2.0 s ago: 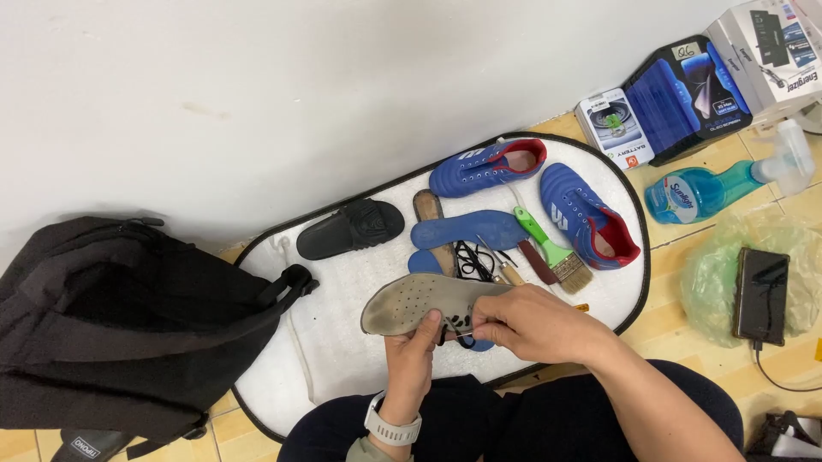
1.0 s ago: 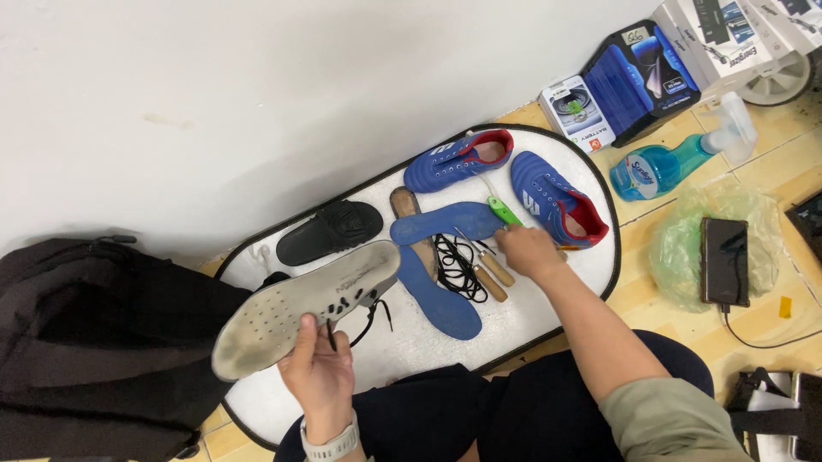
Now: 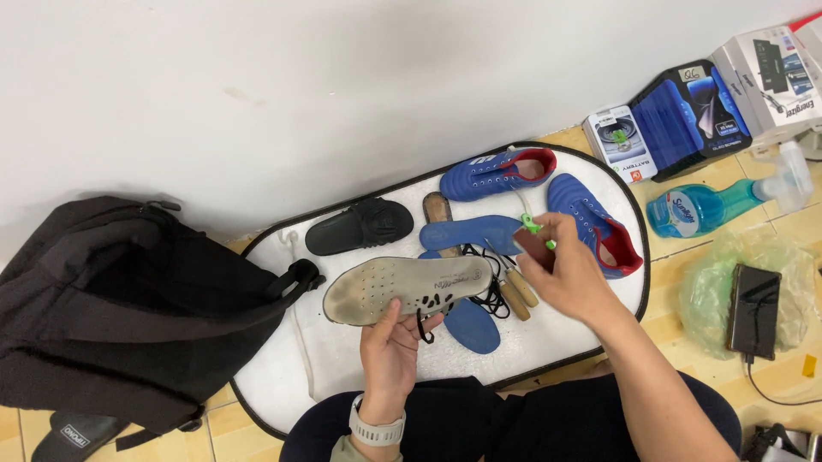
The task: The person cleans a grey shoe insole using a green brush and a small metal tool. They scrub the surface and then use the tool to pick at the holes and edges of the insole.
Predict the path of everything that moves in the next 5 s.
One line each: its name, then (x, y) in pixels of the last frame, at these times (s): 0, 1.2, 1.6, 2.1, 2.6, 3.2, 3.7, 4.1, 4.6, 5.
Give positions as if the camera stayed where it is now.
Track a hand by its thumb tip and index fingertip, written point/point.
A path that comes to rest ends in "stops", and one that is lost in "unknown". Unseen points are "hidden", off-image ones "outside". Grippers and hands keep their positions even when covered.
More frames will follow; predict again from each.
grey perforated insole: (406, 287) (438, 294) (438, 292) (437, 290) (435, 289) (436, 292) stops
reddish-brown sanding strip: (534, 248) (450, 310) (456, 303) (468, 290) (479, 279) (468, 288) (464, 294) (480, 278) (469, 293) (476, 290)
black shoelace: (428, 318) (451, 335) (455, 330) (456, 333) (454, 336) (459, 326) (460, 328) (463, 337) stops
left hand: (396, 300)/(403, 281) (419, 303)/(449, 295) (419, 303)/(449, 295) (422, 302)/(448, 292) (417, 302)/(445, 292) (421, 301)/(449, 293) (423, 301)/(448, 292) (426, 300)/(457, 294) stops
right hand: (522, 258)/(536, 226) (454, 306)/(452, 309) (455, 291)/(457, 300) (456, 297)/(457, 308) (460, 307)/(457, 315) (449, 297)/(467, 292) (448, 293)/(464, 297) (451, 305)/(461, 314) (453, 296)/(466, 295) (458, 298)/(463, 309)

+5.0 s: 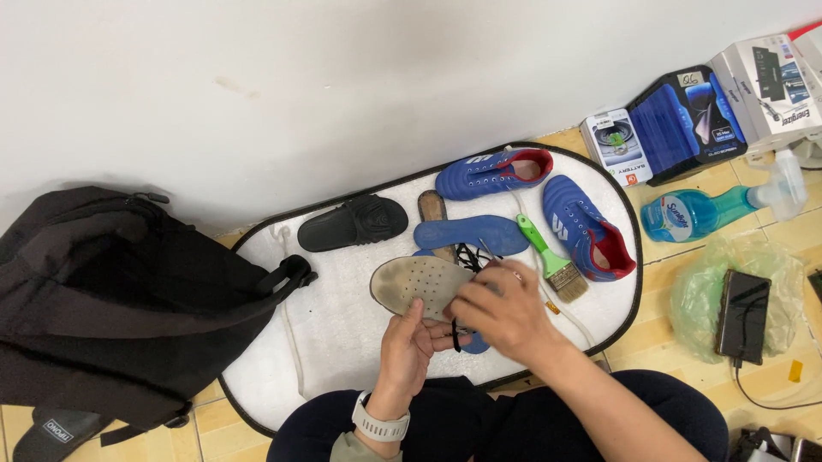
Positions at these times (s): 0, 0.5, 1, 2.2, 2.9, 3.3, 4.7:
grey perforated insole: (435, 290) (434, 289) (444, 295) (429, 299) (436, 289) (437, 294) (453, 305)
green-handled brush: (550, 258) (550, 258) (550, 258) (550, 258) (495, 276) (514, 262) (512, 269)
reddish-brown sanding strip: (470, 290) (479, 278) (504, 265) (524, 241) (514, 237) stops
black shoelace: (456, 335) (454, 336) (452, 329) (428, 328) (444, 329) (448, 327) (452, 339)
left hand: (420, 297)/(450, 295) (417, 297)/(446, 291) (413, 296)/(442, 291) (406, 286)/(428, 292) (415, 299)/(444, 298) (417, 300)/(439, 316) (414, 296)/(464, 304)
right hand: (451, 298)/(457, 309) (452, 306)/(457, 315) (500, 260)/(507, 267) (552, 258)/(554, 253) (492, 278)/(492, 269) (499, 267)/(497, 254) (512, 270)/(519, 256)

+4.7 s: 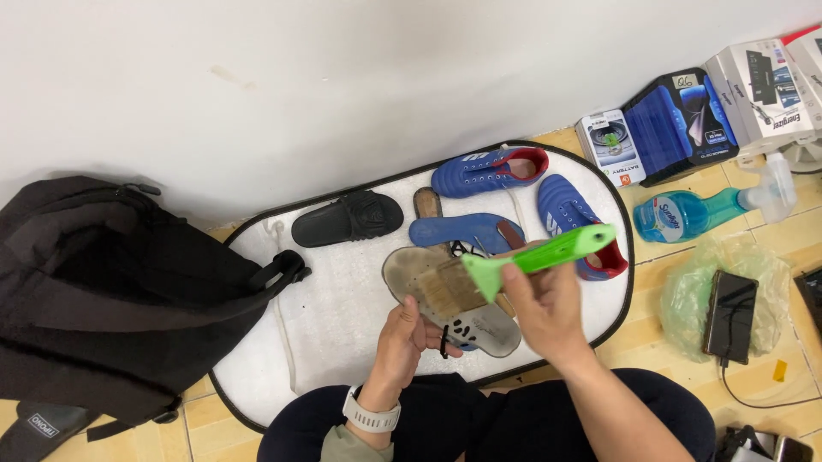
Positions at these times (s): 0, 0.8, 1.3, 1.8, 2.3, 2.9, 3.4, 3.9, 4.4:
grey perforated insole: (450, 303) (447, 303) (439, 297) (431, 291) (415, 283) (420, 287) (425, 287) stops
green-handled brush: (511, 267) (531, 261) (546, 264) (500, 272) (601, 211) (563, 231) stops
reddish-brown sanding strip: (510, 235) (510, 235) (510, 235) (510, 235) (510, 235) (510, 236) (512, 228) (462, 287) hidden
black shoelace: (448, 338) (444, 336) (437, 332) (435, 327) (423, 320) (424, 322) (427, 323) (439, 329) (435, 336)
left hand: (411, 294)/(460, 302) (404, 297)/(410, 356) (398, 291)/(407, 348) (395, 292)/(407, 348) (380, 290)/(417, 281) (384, 288)/(417, 280) (388, 290)/(425, 283) (406, 289)/(446, 291) (406, 289)/(446, 286)
right hand: (509, 269)/(516, 255) (506, 268)/(511, 250) (532, 265)/(531, 247) (487, 276)/(483, 262) (583, 216)/(604, 212) (504, 256)/(517, 235) (530, 248)/(526, 254) (478, 293)/(484, 303) (473, 298)/(450, 310)

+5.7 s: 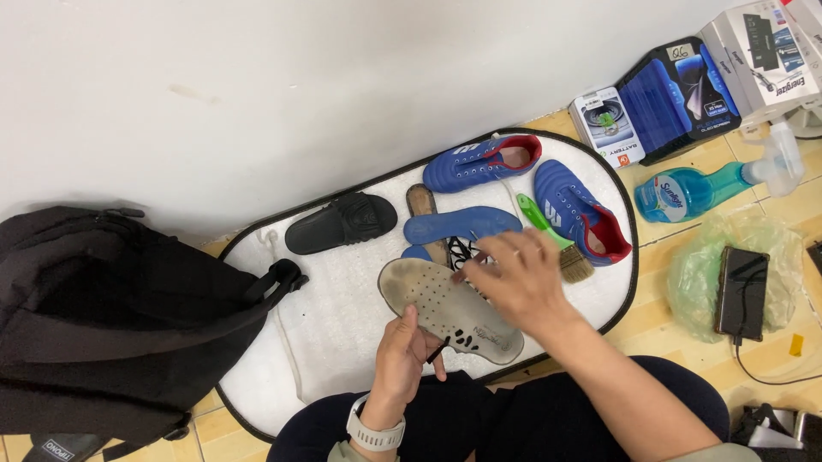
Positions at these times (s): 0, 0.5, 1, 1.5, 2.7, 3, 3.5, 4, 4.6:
grey perforated insole: (450, 309) (430, 294) (437, 300) (447, 308) (448, 308) (452, 308) (455, 315) (441, 303) (438, 301)
reddish-brown sanding strip: (465, 272) (462, 274) (463, 279) (469, 267) (464, 277) (477, 272) (468, 270) (449, 290) (453, 290)
black shoelace: (443, 346) (436, 348) (439, 342) (439, 345) (441, 342) (443, 343) (455, 345) (453, 349) (460, 354)
left hand: (412, 306)/(454, 316) (412, 302)/(432, 349) (411, 299)/(412, 360) (407, 303)/(419, 356) (412, 303)/(453, 313) (410, 299)/(413, 358) (448, 328)/(451, 332) (454, 328)/(454, 321) (452, 330)/(462, 314)
right hand: (461, 252)/(468, 262) (447, 294)/(442, 309) (459, 279)/(451, 292) (466, 252)/(473, 265) (467, 259)/(464, 268) (507, 253)/(478, 268) (480, 252)/(471, 267) (442, 292)/(436, 305) (452, 291)/(440, 306)

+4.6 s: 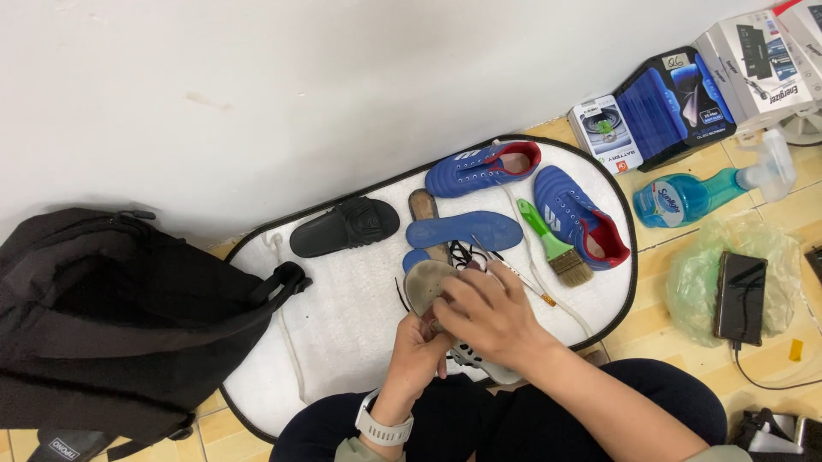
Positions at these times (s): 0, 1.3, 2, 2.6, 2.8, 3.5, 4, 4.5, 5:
grey perforated insole: (441, 303) (442, 298) (441, 299) (450, 314) (458, 316) (447, 330) (437, 339) stops
reddish-brown sanding strip: (455, 290) (456, 293) (450, 299) (457, 297) (463, 289) (493, 269) (476, 260) (453, 281) (464, 276)
black shoelace: (462, 354) (459, 353) (456, 351) (456, 342) (457, 342) (429, 354) (410, 320) stops
left hand: (455, 331)/(464, 315) (457, 325)/(455, 329) (450, 330)/(454, 313) (447, 325)/(447, 314) (447, 325)/(447, 307) (436, 320)/(442, 293) (428, 322)/(441, 310) stops
right hand: (454, 291)/(443, 306) (451, 295)/(442, 306) (452, 303)/(443, 308) (462, 283)/(457, 290) (467, 271)/(466, 278) (537, 260)/(502, 265) (467, 265)/(463, 277) (442, 293)/(438, 301) (457, 285)/(455, 292)

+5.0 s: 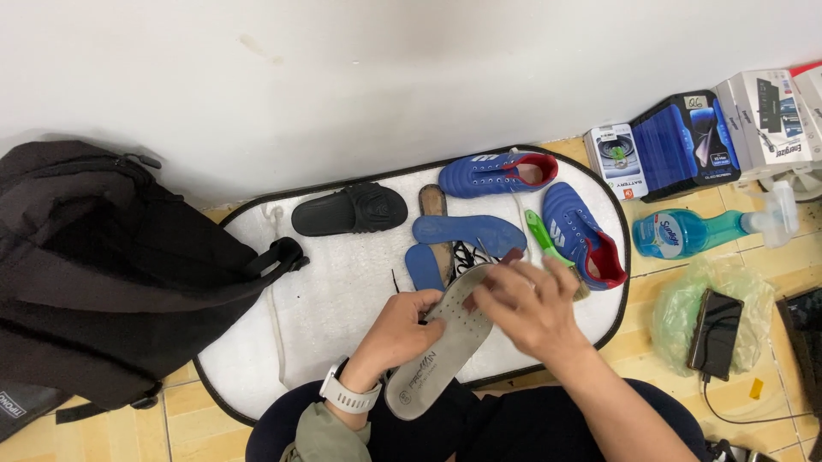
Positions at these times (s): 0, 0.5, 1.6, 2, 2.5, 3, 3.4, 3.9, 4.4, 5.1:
grey perforated insole: (446, 341) (448, 343) (447, 343) (445, 340) (443, 340) (441, 337) (440, 335) (438, 335) (439, 317) (443, 320)
reddish-brown sanding strip: (493, 277) (493, 266) (501, 262) (500, 275) (481, 284) (492, 283) (481, 299) (506, 264) (532, 254) (503, 285)
black shoelace: (421, 317) (423, 318) (421, 317) (420, 315) (419, 317) (417, 314) (416, 314) (412, 315) (408, 305) (422, 346)
left hand: (442, 321)/(454, 309) (440, 324)/(454, 315) (437, 323)/(454, 314) (435, 321)/(450, 311) (434, 322)/(449, 310) (431, 319)/(447, 309) (432, 320)/(447, 308) (425, 318)/(441, 308) (424, 304)/(438, 293) (461, 307)/(458, 304)
right hand: (486, 285)/(480, 291) (483, 273)/(479, 281) (496, 269)/(488, 273) (493, 283)/(488, 287) (472, 289)/(469, 297) (486, 293)/(481, 298) (473, 302)/(469, 317) (496, 269)/(492, 281) (536, 249)/(524, 259) (497, 293)/(490, 306)

